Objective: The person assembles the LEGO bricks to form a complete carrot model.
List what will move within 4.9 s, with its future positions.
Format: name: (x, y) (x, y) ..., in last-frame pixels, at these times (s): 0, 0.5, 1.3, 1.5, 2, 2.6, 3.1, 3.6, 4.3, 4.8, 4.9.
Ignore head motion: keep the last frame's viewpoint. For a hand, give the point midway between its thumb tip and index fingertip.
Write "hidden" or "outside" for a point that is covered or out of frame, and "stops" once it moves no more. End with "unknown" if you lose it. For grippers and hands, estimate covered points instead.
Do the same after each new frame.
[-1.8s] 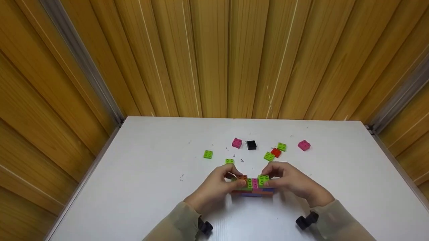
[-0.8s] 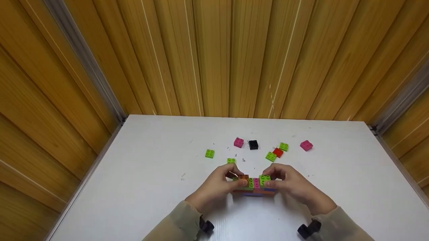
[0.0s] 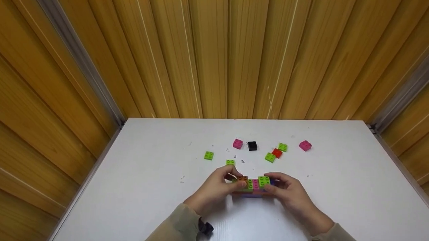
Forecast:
pink square LEGO brick: (238, 144) (238, 144) (238, 144) (238, 144) (238, 145) (239, 146) (238, 145) (231, 148) (236, 158) (248, 171) (251, 174)
left hand: (248, 183) (243, 174) (237, 144) (239, 143) (239, 145) (241, 147) (241, 147) (233, 150) (238, 159) (251, 171) (253, 174)

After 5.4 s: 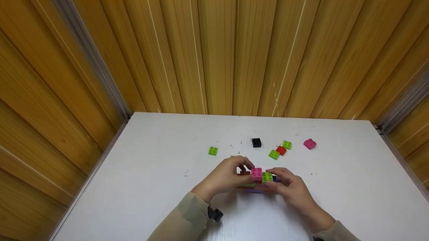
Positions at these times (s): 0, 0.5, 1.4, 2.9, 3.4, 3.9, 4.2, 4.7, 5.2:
left hand: (259, 176) (259, 177) (258, 180) (261, 179) (263, 179) (262, 179) (262, 180) (262, 180) (252, 161)

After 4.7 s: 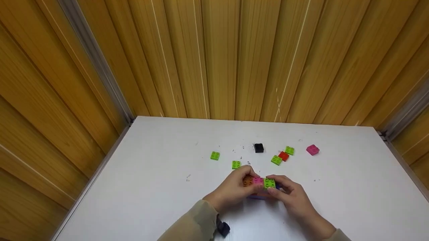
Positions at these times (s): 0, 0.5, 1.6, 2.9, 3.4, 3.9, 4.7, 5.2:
black square LEGO brick: (259, 148) (259, 148) (259, 148) (257, 142) (254, 143) (253, 154) (253, 172) (253, 178)
left hand: (264, 186) (255, 166) (257, 149) (260, 147) (257, 146) (254, 156) (255, 175) (256, 182)

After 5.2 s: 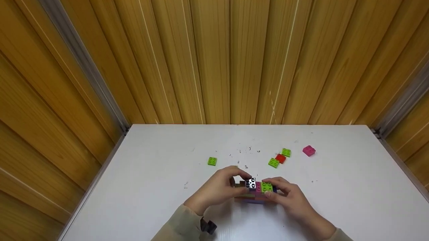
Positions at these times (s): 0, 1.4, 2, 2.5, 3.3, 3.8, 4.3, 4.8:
pink square LEGO brick: (309, 151) (309, 151) (309, 151) (308, 150) (309, 151) (305, 154) (299, 155) (293, 160)
right hand: (266, 188) (276, 178) (317, 150) (315, 151) (316, 151) (311, 153) (305, 155) (298, 160)

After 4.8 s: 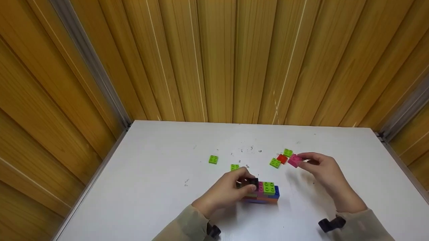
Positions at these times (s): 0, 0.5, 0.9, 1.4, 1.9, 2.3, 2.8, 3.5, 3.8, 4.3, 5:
pink square LEGO brick: (295, 161) (282, 171) (274, 176) (267, 183) stops
left hand: (260, 186) (260, 186) (260, 186) (260, 186) (260, 186) (259, 187) (260, 187) (259, 186) (254, 180) (225, 163) (216, 160)
right hand: (300, 161) (287, 171) (280, 176) (272, 185) (267, 185) stops

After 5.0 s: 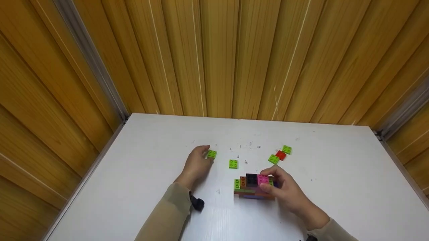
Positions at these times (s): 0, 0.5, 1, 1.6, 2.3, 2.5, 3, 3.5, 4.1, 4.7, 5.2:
lime green flat LEGO plate: (212, 154) (213, 155) (212, 153) (220, 155) (236, 165) (241, 169) (247, 177) stops
left hand: (214, 155) (216, 157) (217, 157) (224, 158) (242, 169) (246, 173) (252, 182) (253, 182) (253, 183) (256, 185) (257, 186)
right hand: (264, 182) (264, 182) (263, 182) (262, 183) (262, 183) (262, 183) (262, 183) (262, 183) (262, 183) (262, 183) (274, 166)

